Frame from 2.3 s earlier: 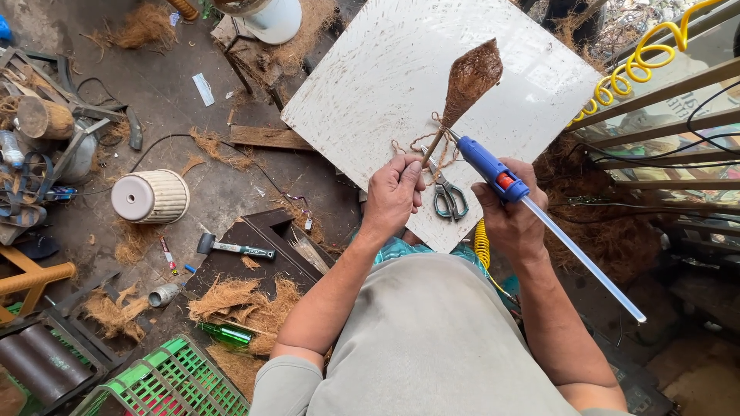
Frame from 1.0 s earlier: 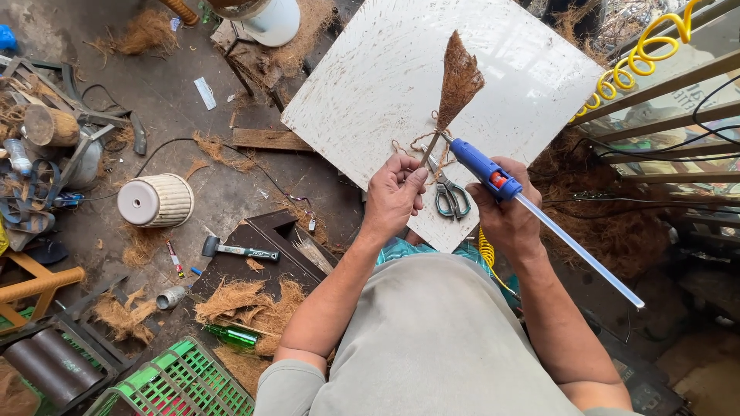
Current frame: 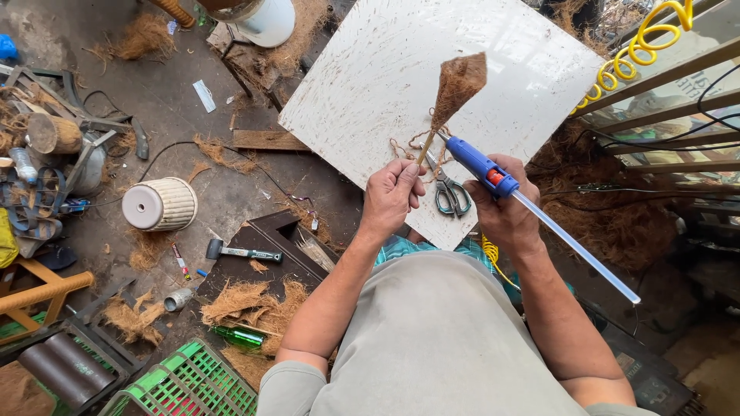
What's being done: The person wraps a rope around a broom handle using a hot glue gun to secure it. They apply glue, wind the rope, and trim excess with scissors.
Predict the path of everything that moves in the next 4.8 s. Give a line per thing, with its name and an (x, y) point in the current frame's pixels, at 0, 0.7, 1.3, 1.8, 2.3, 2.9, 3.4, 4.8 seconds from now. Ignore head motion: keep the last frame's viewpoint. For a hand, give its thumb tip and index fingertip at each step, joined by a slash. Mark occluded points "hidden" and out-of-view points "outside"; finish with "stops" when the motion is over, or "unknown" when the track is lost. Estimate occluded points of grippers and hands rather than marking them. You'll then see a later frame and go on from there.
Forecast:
brown fiber cone on a stick: (453, 92) (372, 66) (307, 109) (340, 98) (318, 79) (324, 43) (311, 39) (316, 62)
blue hot glue gun: (481, 168) (512, 117) (487, 89) stops
brown twisted fiber rope: (437, 150) (437, 150) (437, 150) (437, 150) (420, 136) (386, 164) (359, 162) (320, 121)
left hand: (412, 164)/(422, 173) (361, 146)/(366, 140) (316, 176)/(316, 170) (334, 157)/(339, 155) (304, 141)/(312, 142) (303, 120)/(313, 117) (298, 123)/(300, 120) (296, 122)/(306, 120)
right hand: (469, 182)/(489, 163) (503, 134)/(506, 133) (483, 106)/(493, 89) (508, 138)/(513, 127) (421, 118)/(421, 115) (395, 150)/(391, 130) (363, 147)/(351, 136) (319, 117)/(328, 130)

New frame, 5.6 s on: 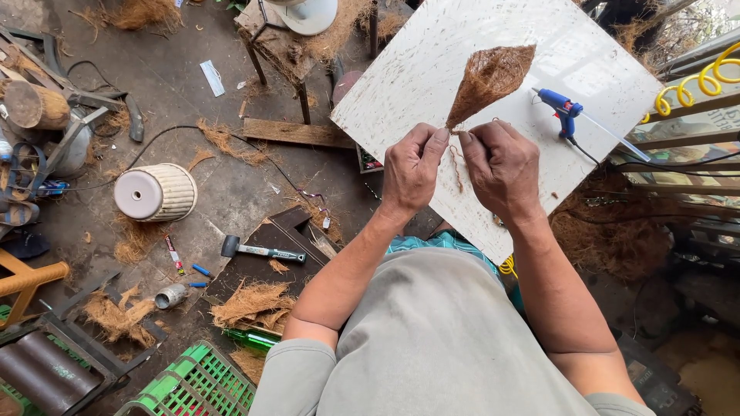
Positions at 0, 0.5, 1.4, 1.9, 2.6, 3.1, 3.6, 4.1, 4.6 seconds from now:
brown fiber cone on a stick: (480, 88) (480, 89) (472, 95) (475, 99) (469, 107) (483, 103) (464, 102) (463, 92) (474, 93)
brown twisted fiber rope: (458, 132) (457, 126) (455, 128) (462, 136) (461, 133) (477, 131) (475, 123) (482, 104) (517, 98)
left hand: (441, 130)/(445, 149) (439, 125)/(441, 152) (432, 131)/(443, 151) (436, 135)/(444, 155) (434, 138)/(443, 162) (445, 151)/(439, 136) (434, 145)/(433, 134) (434, 136)/(439, 123) (444, 137)/(443, 120)
right hand: (465, 128)/(470, 142) (463, 127)/(469, 142) (458, 131)/(453, 129) (456, 137)/(453, 127) (450, 139)/(448, 140) (460, 137)/(460, 145) (457, 137)/(450, 122) (457, 126)/(452, 123) (452, 122)/(448, 135)

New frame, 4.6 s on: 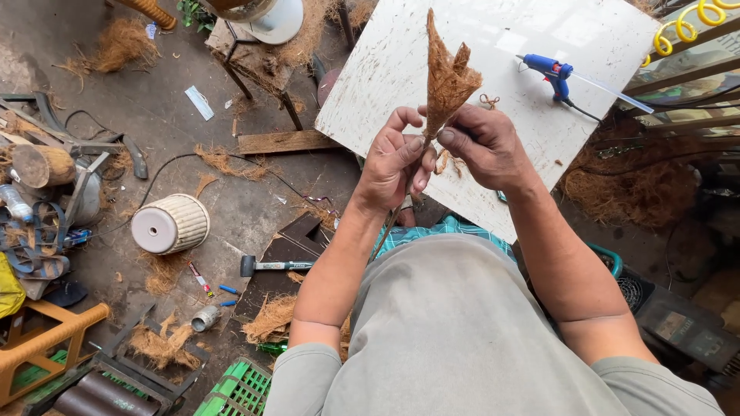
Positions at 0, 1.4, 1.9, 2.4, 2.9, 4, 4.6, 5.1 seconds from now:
brown fiber cone on a stick: (444, 90) (439, 76) (433, 70) (448, 74) (452, 69) (482, 84) (480, 93) (490, 90)
brown twisted fiber rope: (441, 155) (442, 154) (440, 154) (439, 161) (441, 157) (464, 160) (472, 167) (476, 176)
left hand: (422, 141)/(418, 123) (417, 132)/(421, 121) (411, 128)/(420, 117) (421, 131)/(422, 125) (420, 123)/(423, 139) (448, 127)/(449, 132) (447, 125)/(442, 146) (446, 122)/(447, 125)
right hand: (423, 130)/(422, 142) (439, 129)/(433, 116) (434, 127)/(429, 114) (434, 132)/(431, 130) (441, 123)/(441, 127) (437, 134)/(442, 133) (453, 142)/(458, 146) (452, 147)/(474, 92)

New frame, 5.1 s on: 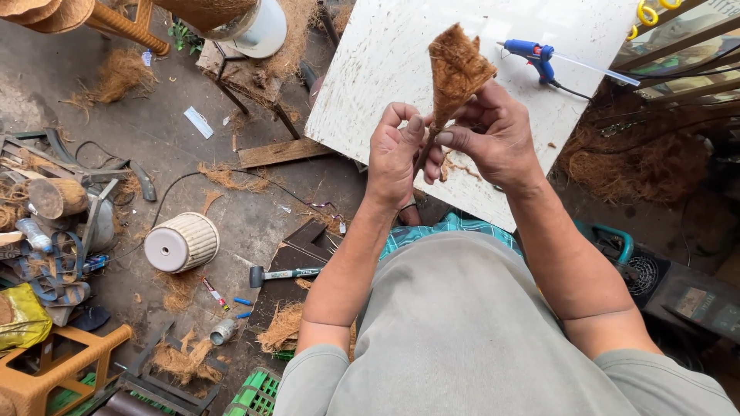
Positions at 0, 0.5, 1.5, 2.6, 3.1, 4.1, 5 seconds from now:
brown fiber cone on a stick: (456, 79) (455, 68) (476, 73) (464, 81) (458, 82) (477, 75) (477, 67)
brown twisted fiber rope: (451, 165) (446, 158) (454, 172) (459, 176) (460, 177) (462, 172) (466, 168)
left hand: (417, 115)/(421, 118) (431, 145)/(430, 143) (436, 152)/(436, 153) (426, 138)/(426, 152) (427, 138)/(433, 159) (431, 154)/(430, 155) (432, 152)/(434, 147)
right hand: (424, 139)/(440, 83) (444, 129)/(447, 83) (439, 143)/(449, 94) (437, 140)/(445, 111) (439, 143)/(446, 107) (432, 142)/(450, 98) (431, 142)/(437, 114)

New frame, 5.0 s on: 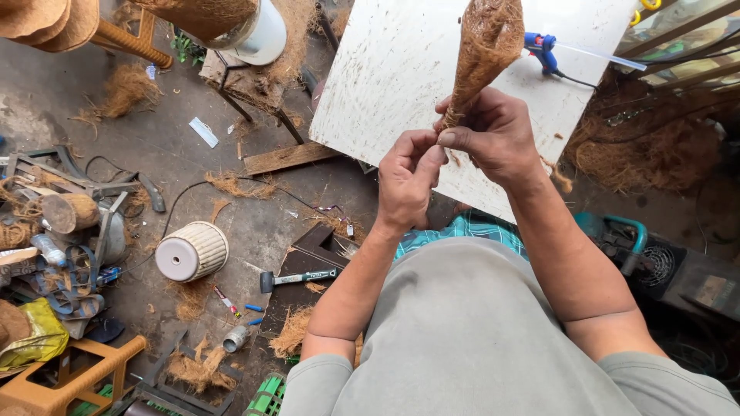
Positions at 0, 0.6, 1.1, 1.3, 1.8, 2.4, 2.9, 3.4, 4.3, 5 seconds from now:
brown fiber cone on a stick: (481, 58) (471, 70) (471, 60) (470, 56) (487, 57) (490, 58) (510, 62) (476, 52) (458, 57) (452, 56)
brown twisted fiber rope: (474, 161) (464, 162) (466, 167) (483, 208) (471, 199) (468, 177) (471, 180) (465, 184) (457, 188) (459, 190)
left hand: (439, 146)/(440, 141) (427, 138)/(440, 155) (430, 147)/(438, 152) (429, 146)/(439, 154) (428, 139)/(436, 151) (436, 148)/(437, 149) (445, 153)/(443, 156) (427, 146)/(438, 158) (419, 130)/(431, 167) (419, 134)/(429, 153)
right hand: (437, 136)/(442, 108) (430, 144)/(434, 104) (438, 135)/(431, 96) (440, 136)/(433, 101) (440, 138)/(444, 108) (436, 141)/(452, 110) (442, 148)/(454, 119) (438, 131)/(437, 108) (421, 140)/(416, 116) (428, 140)/(415, 119)

